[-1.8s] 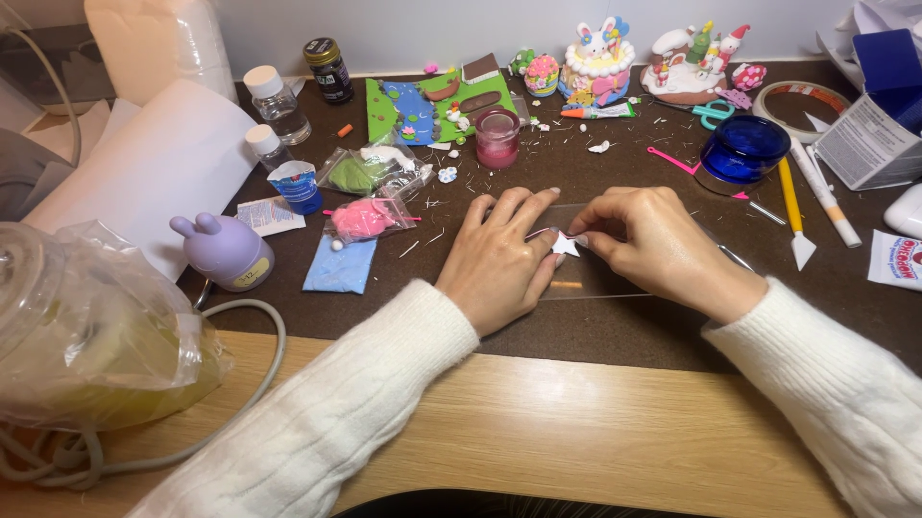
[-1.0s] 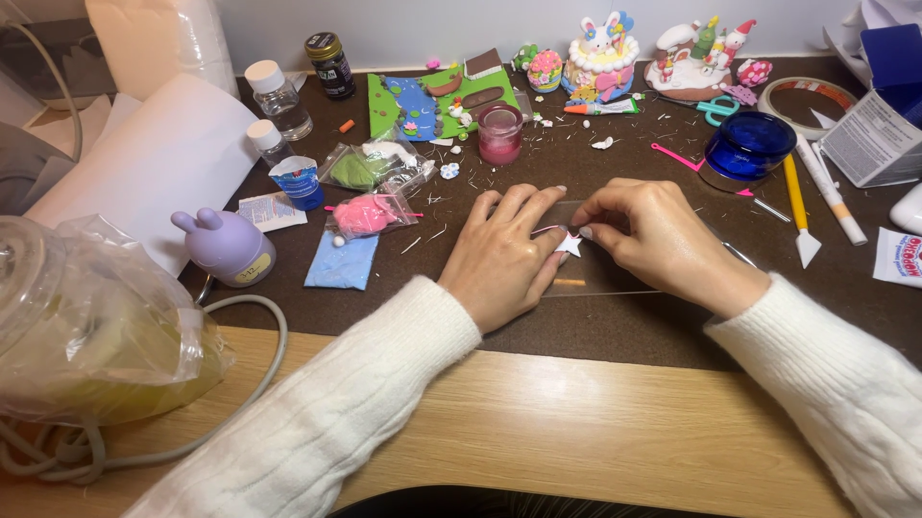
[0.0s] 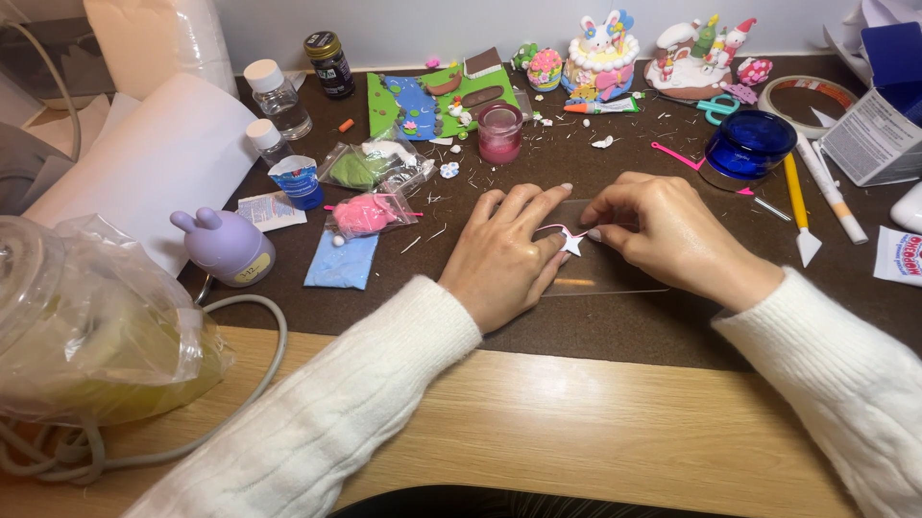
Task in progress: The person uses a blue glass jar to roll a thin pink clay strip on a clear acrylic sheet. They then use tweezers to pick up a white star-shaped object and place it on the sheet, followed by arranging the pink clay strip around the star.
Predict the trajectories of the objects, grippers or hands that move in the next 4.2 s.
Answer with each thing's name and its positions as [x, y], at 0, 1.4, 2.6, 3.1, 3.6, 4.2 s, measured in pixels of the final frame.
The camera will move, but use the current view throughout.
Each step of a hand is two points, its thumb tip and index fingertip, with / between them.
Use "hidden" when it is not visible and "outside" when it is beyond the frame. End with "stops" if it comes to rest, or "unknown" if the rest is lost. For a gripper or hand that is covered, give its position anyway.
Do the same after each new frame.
metal tweezers: hidden [688, 143] [670, 176] [623, 206] [629, 203] [648, 194]
right hand: [598, 232]/[590, 225] [651, 189]/[644, 174] [616, 190]/[613, 206] [594, 207]/[591, 219] [590, 208]/[590, 222] [603, 206]/[599, 218]

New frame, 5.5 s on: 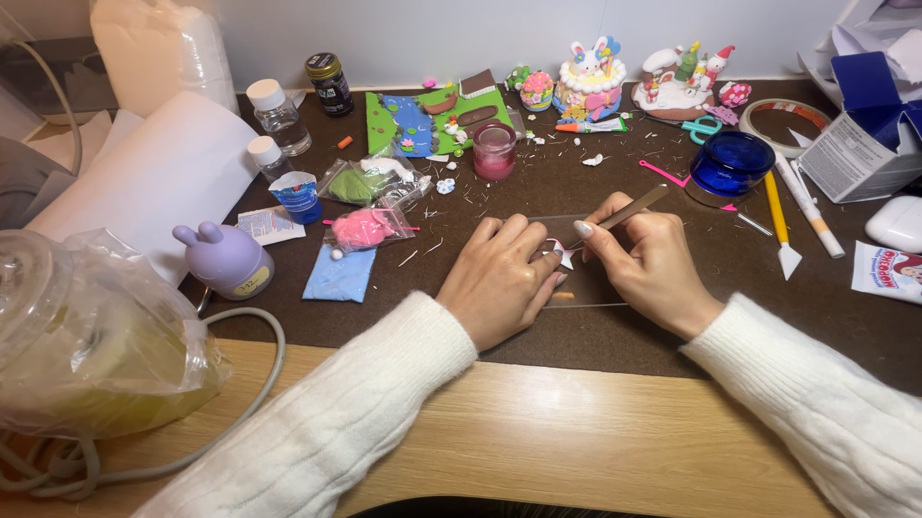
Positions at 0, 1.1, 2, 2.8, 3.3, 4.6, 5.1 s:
thin pink clay strip: [558, 243] [589, 249] [589, 249] [589, 249] [589, 249] [589, 249] [587, 257]
metal tweezers: [619, 216] [693, 187] [672, 208] [692, 205] [691, 204] [677, 191] [654, 209]
left hand: [558, 277]/[557, 260] [563, 275]/[568, 243] [558, 273]/[562, 244] stops
right hand: [583, 225]/[581, 237] [640, 194]/[642, 198] [627, 217]/[630, 230] [648, 218]/[654, 229] [647, 219]/[655, 229] [632, 206]/[628, 212] [613, 229]/[613, 238]

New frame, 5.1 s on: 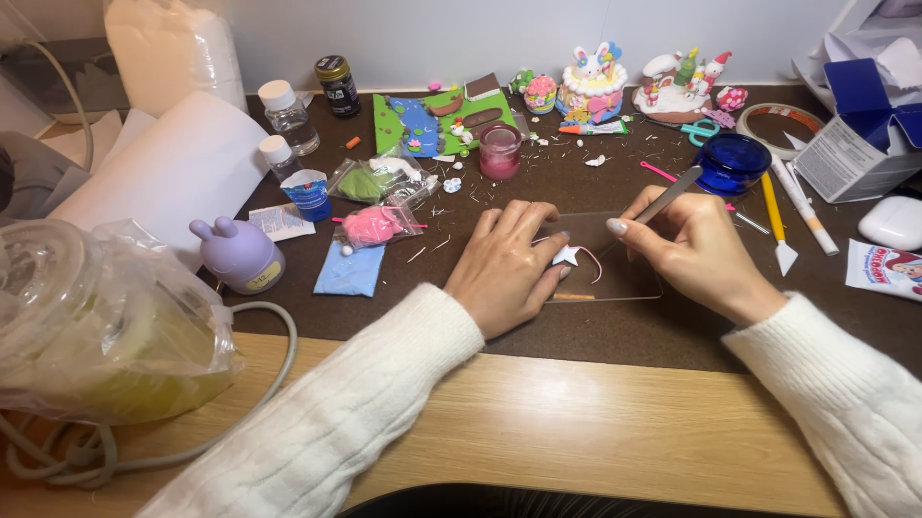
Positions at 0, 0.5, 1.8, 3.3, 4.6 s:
metal tweezers: [655, 207] [655, 215] [637, 233] [641, 210] [692, 179]
right hand: [616, 226]/[616, 235] [611, 235]/[625, 253] [600, 255]/[597, 257] [607, 216]/[607, 226] [641, 182]/[633, 199]

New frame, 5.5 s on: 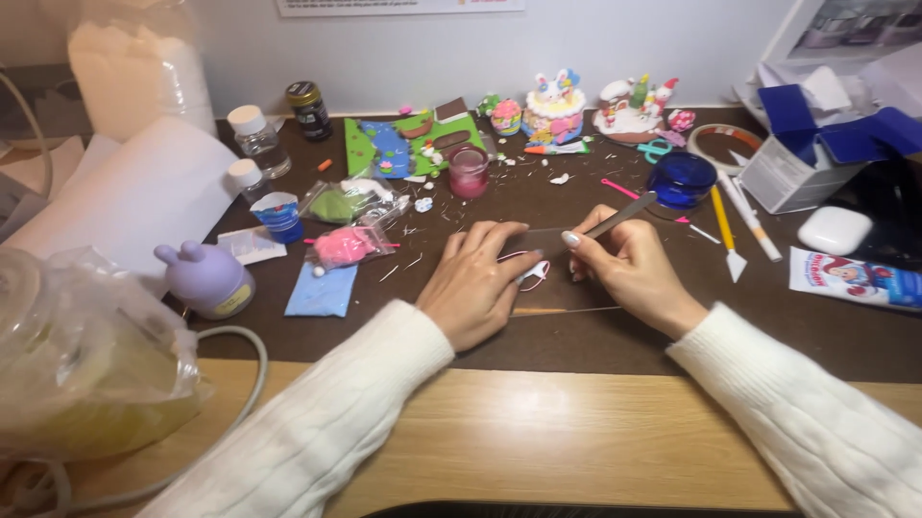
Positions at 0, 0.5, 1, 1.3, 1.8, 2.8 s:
metal tweezers: [611, 222] [598, 229] [596, 227] stops

